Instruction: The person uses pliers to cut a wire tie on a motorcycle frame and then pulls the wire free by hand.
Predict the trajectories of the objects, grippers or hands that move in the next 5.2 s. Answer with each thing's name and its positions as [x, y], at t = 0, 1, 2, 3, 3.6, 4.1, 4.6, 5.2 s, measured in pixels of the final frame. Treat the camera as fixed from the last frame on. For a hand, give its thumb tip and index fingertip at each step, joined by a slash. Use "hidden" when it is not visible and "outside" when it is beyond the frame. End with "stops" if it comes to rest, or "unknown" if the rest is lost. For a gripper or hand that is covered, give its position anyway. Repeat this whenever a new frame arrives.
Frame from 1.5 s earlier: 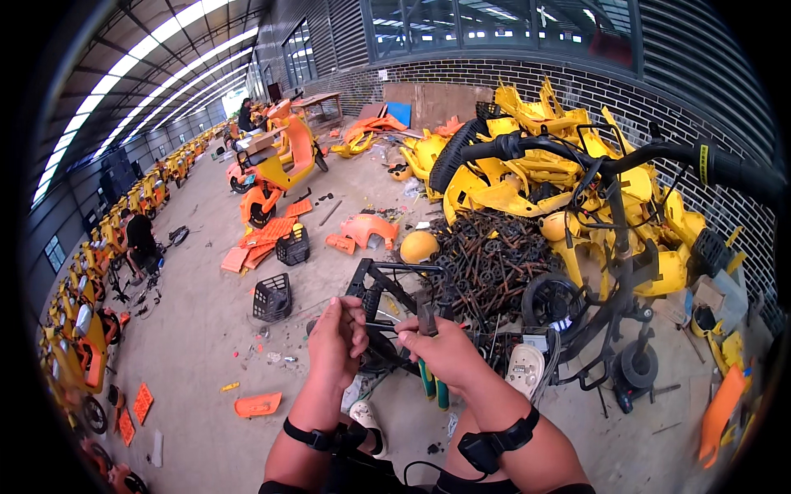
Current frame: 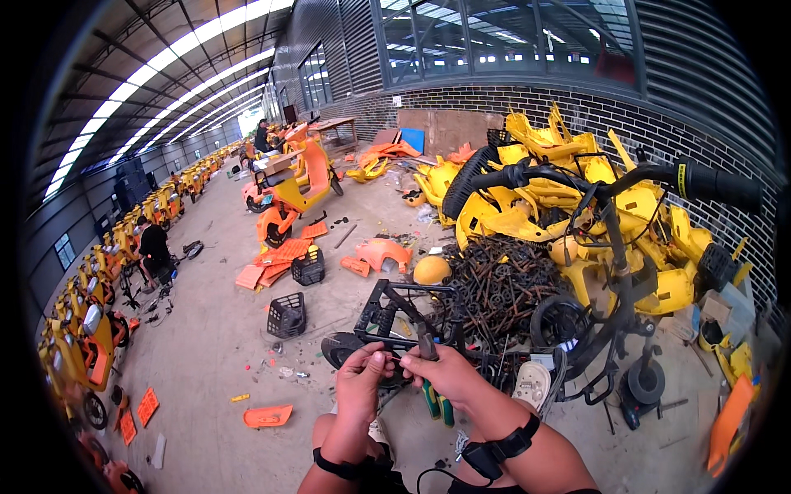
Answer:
green and yellow pliers: [431, 370] [419, 365] [445, 347] [424, 358] [441, 346] [412, 369] [433, 352] [408, 353]
thin metal wire: hidden hidden hidden hidden [263, 335] [305, 341] hidden hidden
thin red wire: [393, 359] [350, 363] [380, 390] [373, 387] [330, 373] [365, 375] [373, 360] [378, 369]
black cable sleeve: [393, 354] [394, 371] [394, 340] [392, 339] [396, 338] hidden hidden hidden
left hand: [379, 354]/[381, 344] [388, 371]/[394, 369] [358, 347]/[369, 342] [339, 354]/[353, 352] [263, 343]/[274, 337] [298, 345]/[314, 342] [315, 327]/[326, 322] [324, 334]/[335, 323]
right hand: [405, 360]/[403, 365] [403, 378]/[408, 375] [441, 338]/[431, 335] [417, 383]/[409, 364] [433, 365]/[423, 349] [409, 391]/[389, 370] [437, 382]/[412, 346] [400, 368]/[385, 348]

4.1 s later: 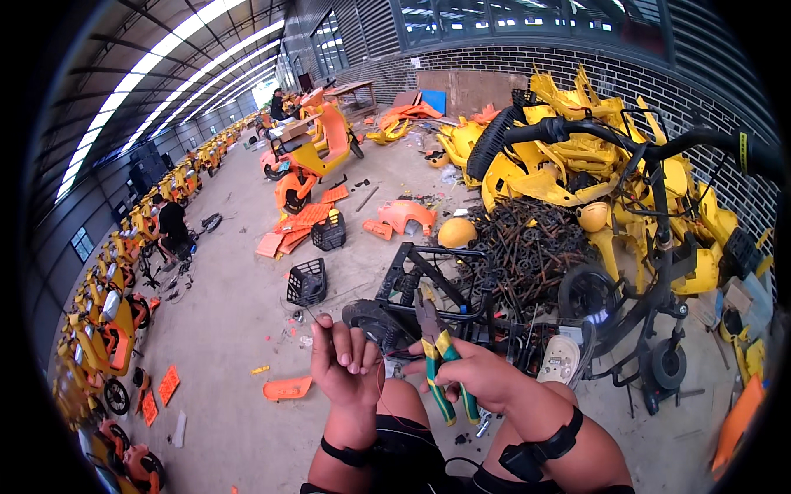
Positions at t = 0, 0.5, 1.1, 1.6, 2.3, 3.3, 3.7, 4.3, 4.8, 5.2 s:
green and yellow pliers: [440, 350] [466, 331] [436, 331] [433, 345] [431, 365] [445, 343] [457, 340] [436, 366] [448, 359] [455, 353]
thin metal wire: [315, 320] hidden hidden hidden [357, 386] [352, 374] [343, 373] [327, 371] [339, 379] [352, 376]
thin red wire: [386, 359] [395, 341] [401, 351] [383, 364] [394, 370] [408, 358] [413, 334] [388, 324] [407, 334] [418, 337]
left hand: [308, 325]/[325, 321] [327, 303]/[340, 298] [338, 310]/[350, 299] [369, 345]/[367, 309] [400, 379]/[406, 366] [395, 369]/[405, 361] [393, 353]/[398, 348] [364, 340]/[365, 336] [382, 350]/[384, 349] [398, 352]/[397, 348]
right hand: [436, 376]/[414, 350] [468, 368]/[441, 322] [426, 349]/[410, 324] [425, 365]/[404, 343] [421, 384]/[407, 375] [433, 364]/[429, 338] [449, 359]/[437, 337] [437, 389]/[420, 369] [445, 384]/[429, 359] [452, 381]/[436, 354]

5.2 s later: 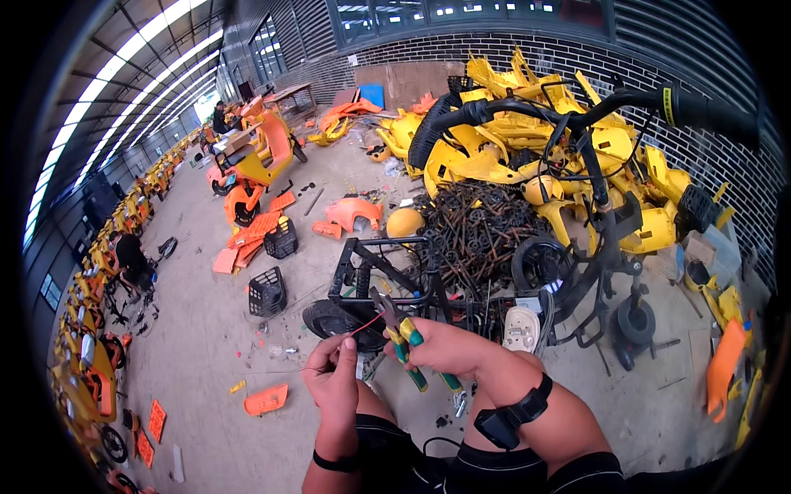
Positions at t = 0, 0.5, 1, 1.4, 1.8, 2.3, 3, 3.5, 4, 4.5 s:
green and yellow pliers: [404, 335] [407, 336] [412, 331] [410, 336] [406, 351] [440, 319] [414, 338] [393, 350] stops
thin metal wire: [311, 369] [316, 368] [336, 405] [328, 417] [316, 405] [296, 406] [299, 413] [307, 397] [309, 377] [312, 375]
thin red wire: [366, 325] [365, 329] [376, 359] [373, 358] [371, 360] [378, 343] [324, 344] [342, 327] [359, 326] [361, 343]
left hand: [349, 341]/[348, 337] [348, 344]/[350, 341] [363, 393]/[375, 401] [344, 414]/[367, 415] [330, 396]/[360, 403] [299, 393]/[318, 401] [255, 382]/[278, 398] [269, 366]/[295, 383] [297, 354]/[321, 372] [307, 356]/[330, 372]
right hand: [406, 362]/[388, 338] [409, 359]/[392, 342] [415, 350]/[406, 329] [413, 356]/[401, 333] [409, 366]/[396, 346] [435, 334]/[429, 312] [411, 355]/[399, 343] [399, 375]/[379, 351] [401, 376]/[382, 353] [405, 374]/[387, 357]

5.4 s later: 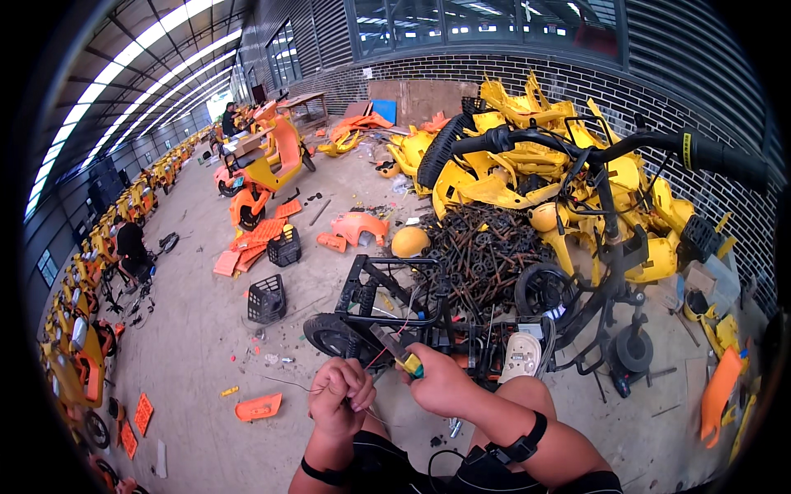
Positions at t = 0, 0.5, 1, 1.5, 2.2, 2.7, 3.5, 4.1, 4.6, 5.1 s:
green and yellow pliers: [409, 363] [412, 365] [500, 308] [416, 356] [441, 344] [446, 331] [438, 346] [453, 341] [446, 351] [443, 356]
thin metal wire: [319, 393] [312, 407] [239, 419] [298, 419] [332, 419] [324, 425] [313, 437] [342, 436] [343, 440] [341, 460]
thin red wire: [379, 354] [380, 358] [372, 362] [362, 366] [402, 376] [394, 370] [389, 358] [419, 374] [415, 379] [406, 389]
left hand: [329, 371]/[350, 389] [328, 382]/[354, 396] [235, 392]/[261, 405] [285, 391]/[316, 408] [346, 401]/[370, 415] [339, 405]/[364, 419] [325, 420]/[349, 427] [360, 419]/[384, 428] [385, 422]/[406, 428] [391, 428]/[406, 432]
right hand: [420, 380]/[406, 367] [424, 380]/[408, 363] [488, 317]/[490, 288] [393, 351]/[377, 349] [418, 334]/[410, 327] [423, 332]/[425, 324] [417, 348]/[405, 343] [428, 337]/[417, 342] [423, 349]/[421, 344] [418, 352]/[414, 348]

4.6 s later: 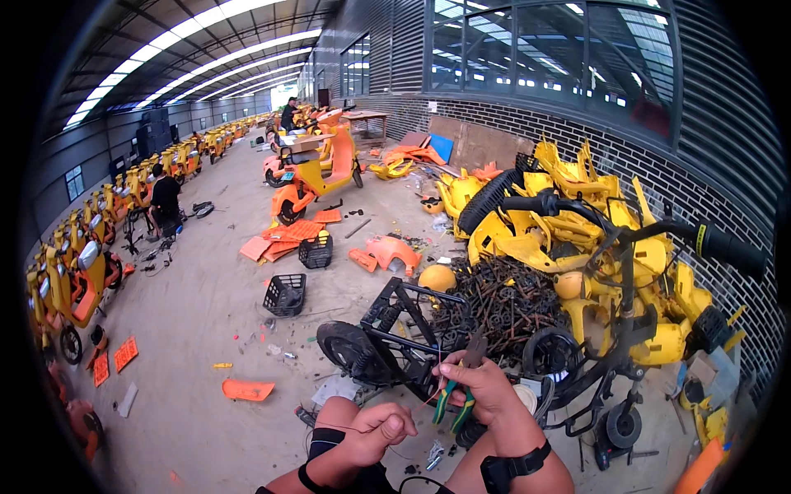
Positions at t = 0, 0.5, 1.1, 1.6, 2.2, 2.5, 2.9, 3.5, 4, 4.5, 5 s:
green and yellow pliers: [465, 377] [459, 382] [450, 379] [466, 365] [432, 390] [446, 388] [451, 392] [429, 400] [403, 407] [458, 380] [479, 368]
thin metal wire: [352, 430] [343, 448] [342, 451] [309, 432] [331, 402] [341, 401] [362, 402] hidden hidden [357, 414] [364, 417]
thin red wire: [433, 393] [421, 401] [417, 393] [381, 376] [392, 391] [406, 384] [414, 385] [377, 376] [368, 379] [411, 389] [425, 386]
left hand: [398, 422]/[412, 433] [400, 429]/[410, 437] [408, 417]/[415, 430] [348, 408]/[365, 420] [345, 381]/[368, 402] [366, 383]/[392, 390] [401, 390]/[411, 392] [392, 416]/[399, 412] [380, 427]/[382, 422] [390, 403]/[392, 408] [390, 414]/[393, 421]
right hand: [446, 370]/[444, 366] [438, 372]/[435, 369] [437, 362]/[434, 363] [454, 346]/[452, 349] [410, 377]/[398, 383] [425, 388]/[415, 379] [426, 383]/[421, 386] [407, 387]/[395, 393] [380, 398]/[374, 402] [434, 368]/[433, 372] [460, 352]/[459, 355]

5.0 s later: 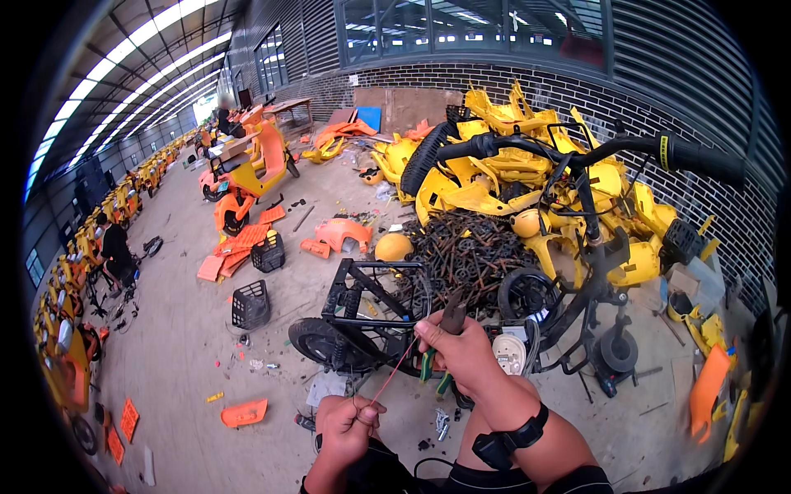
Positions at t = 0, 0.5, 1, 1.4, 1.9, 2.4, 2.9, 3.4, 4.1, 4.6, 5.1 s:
green and yellow pliers: [446, 336] [449, 321] [458, 319] [482, 308] [486, 315] [492, 325] [493, 327] [492, 327] [462, 347] [426, 323] [396, 348]
thin metal wire: [346, 417] [330, 422] [318, 405] [303, 382] [288, 390] [268, 373] [252, 375] [258, 377] [228, 367] [263, 342] [345, 339]
thin red wire: [395, 369] [388, 362] [387, 358] [392, 350] [388, 353] [386, 339] [385, 343] [382, 344] hidden hidden hidden
left hand: [371, 407]/[377, 413] [348, 410]/[356, 418] [340, 388]/[356, 392] [310, 368]/[333, 360] [269, 367]/[290, 366] [261, 377]/[258, 362] [238, 374]/[239, 357] [230, 374]/[227, 357] [215, 367]/[218, 360] [256, 340]/[264, 332] [338, 334]/[343, 335]
right hand: [420, 324]/[421, 327] [424, 307]/[425, 312] [440, 301]/[437, 309] [471, 282]/[465, 290] [477, 290]/[475, 298] [480, 296]/[479, 304] [480, 299]/[480, 306] [481, 298]/[481, 307] [450, 315]/[448, 319] [411, 322]/[400, 316] [407, 361]/[393, 342]

